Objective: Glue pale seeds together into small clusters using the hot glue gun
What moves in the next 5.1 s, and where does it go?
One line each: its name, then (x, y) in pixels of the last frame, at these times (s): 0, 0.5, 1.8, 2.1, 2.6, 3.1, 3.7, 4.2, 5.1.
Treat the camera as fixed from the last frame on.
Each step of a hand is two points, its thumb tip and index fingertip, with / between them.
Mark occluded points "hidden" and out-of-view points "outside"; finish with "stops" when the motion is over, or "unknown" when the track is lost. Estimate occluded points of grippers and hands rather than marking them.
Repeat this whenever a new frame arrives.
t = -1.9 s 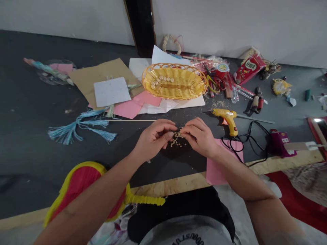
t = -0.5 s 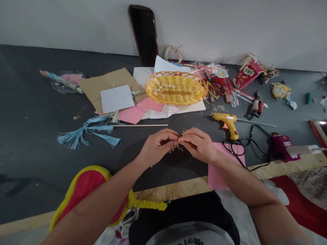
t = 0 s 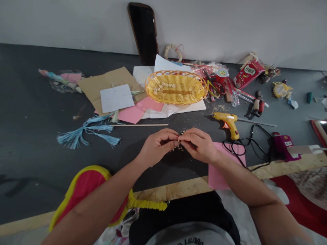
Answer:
yellow hot glue gun: (228, 121) (228, 121) (228, 120) (235, 115) (219, 115) (204, 126) (201, 131) stops
small pale seed cluster: (179, 140) (179, 141) (171, 128) (171, 129) (169, 130) stops
left hand: (181, 142)/(180, 143) (182, 143)/(180, 142) (172, 130)/(172, 128) (173, 131)/(171, 129) (171, 132)/(170, 131) (168, 128)/(167, 129) stops
right hand: (182, 141)/(177, 141) (182, 142)/(178, 143) (230, 130)/(233, 131) (233, 125)/(239, 126) (219, 128)/(212, 122) (209, 132)/(200, 134) (203, 141)/(197, 134) stops

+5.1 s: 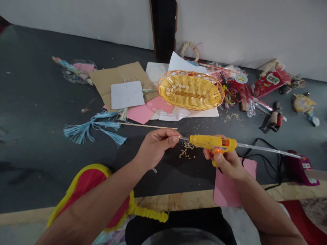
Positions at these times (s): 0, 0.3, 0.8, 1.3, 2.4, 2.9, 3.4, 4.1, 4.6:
yellow hot glue gun: (215, 144) (215, 143) (215, 141) (241, 128) (235, 125) stops
small pale seed cluster: (179, 137) (180, 138) (182, 140) (180, 137) (180, 139) (186, 145) (191, 151) stops
left hand: (182, 137)/(179, 138) (182, 138)/(179, 139) (184, 142)/(180, 144) (183, 140)/(179, 137) (182, 142)/(179, 138) (189, 147)/(186, 146) (191, 153)/(188, 154) (192, 156)/(188, 155) (192, 156)/(186, 156)
right hand: (215, 155)/(208, 145) (216, 154)/(209, 144) (217, 149)/(207, 148) (244, 132)/(237, 133) (209, 141)/(204, 139) (197, 144)/(194, 145) (193, 153)/(191, 155) (192, 154)/(189, 155) (193, 155)/(191, 157)

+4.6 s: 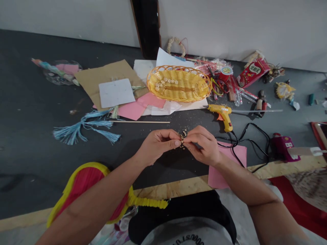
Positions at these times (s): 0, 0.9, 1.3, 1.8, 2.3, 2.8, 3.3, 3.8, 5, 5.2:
small pale seed cluster: (182, 142) (181, 141) (174, 132) (177, 135) (182, 141) stops
left hand: (183, 143)/(179, 145) (182, 142)/(178, 144) (175, 133)/(172, 134) (178, 135)/(175, 136) (183, 141)/(181, 143) stops
right hand: (184, 142)/(183, 144) (187, 140)/(185, 141) (182, 138)/(181, 140) (184, 135)/(182, 137) (187, 139)/(184, 141) (184, 140)/(181, 143) (184, 144)/(179, 138) (182, 144)/(179, 143) (185, 141)/(180, 140) (185, 141)/(181, 140)

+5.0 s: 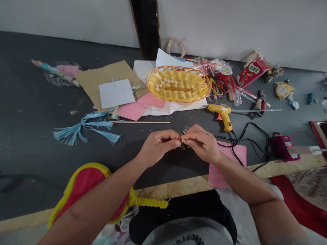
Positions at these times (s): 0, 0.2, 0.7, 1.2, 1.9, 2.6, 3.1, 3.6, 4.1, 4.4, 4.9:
small pale seed cluster: (182, 141) (182, 141) (182, 141) (182, 141) (182, 141) (182, 140) (181, 138) (174, 132) (178, 134) (182, 139) (181, 139)
left hand: (184, 142)/(180, 145) (184, 142)/(182, 143) (184, 141)/(182, 144) (184, 140)/(182, 143) (184, 142)/(183, 142) (183, 141)/(180, 144) (182, 139)/(180, 140) (177, 133)/(176, 133) (180, 135)/(180, 134) (183, 138)/(183, 143) (182, 140)/(182, 143)
right hand: (185, 141)/(181, 140) (185, 141)/(181, 140) (182, 143)/(182, 141) (182, 143)/(181, 143) (183, 142)/(182, 143) (185, 140)/(184, 141) (192, 132)/(190, 133) (186, 143)/(185, 144) (188, 137)/(185, 133) (183, 140)/(181, 139) (183, 141)/(181, 140)

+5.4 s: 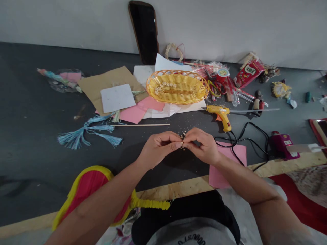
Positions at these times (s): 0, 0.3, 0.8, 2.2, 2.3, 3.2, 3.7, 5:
yellow hot glue gun: (220, 114) (220, 114) (220, 114) (220, 114) (220, 114) (220, 114) (220, 114) (207, 126)
small pale seed cluster: (182, 143) (183, 143) (183, 142) (182, 143) (182, 143) (180, 142) (176, 137) (167, 130)
left hand: (183, 144)/(182, 146) (184, 144)/(182, 147) (183, 143)/(184, 146) (182, 143)/(181, 145) (182, 143)/(181, 145) (182, 143)/(181, 144) (175, 136)/(174, 136) (167, 132)/(165, 133)
right hand: (183, 144)/(184, 144) (183, 146)/(182, 141) (183, 145)/(182, 142) (185, 142)/(182, 144) (185, 142)/(182, 143) (193, 134)/(189, 133) (225, 123)/(227, 122) (213, 136)/(201, 142)

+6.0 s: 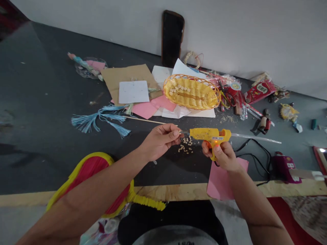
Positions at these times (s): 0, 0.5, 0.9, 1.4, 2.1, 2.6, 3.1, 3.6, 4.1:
yellow hot glue gun: (212, 136) (212, 136) (212, 137) (212, 136) (211, 137) (214, 133) (222, 126) stops
right hand: (215, 146)/(206, 152) (214, 146)/(205, 150) (213, 147)/(204, 151) (212, 148)/(203, 149) (212, 149)/(203, 148) (219, 139)/(205, 142) (225, 128)/(226, 132) (190, 143)/(189, 145) (192, 141)/(189, 142)

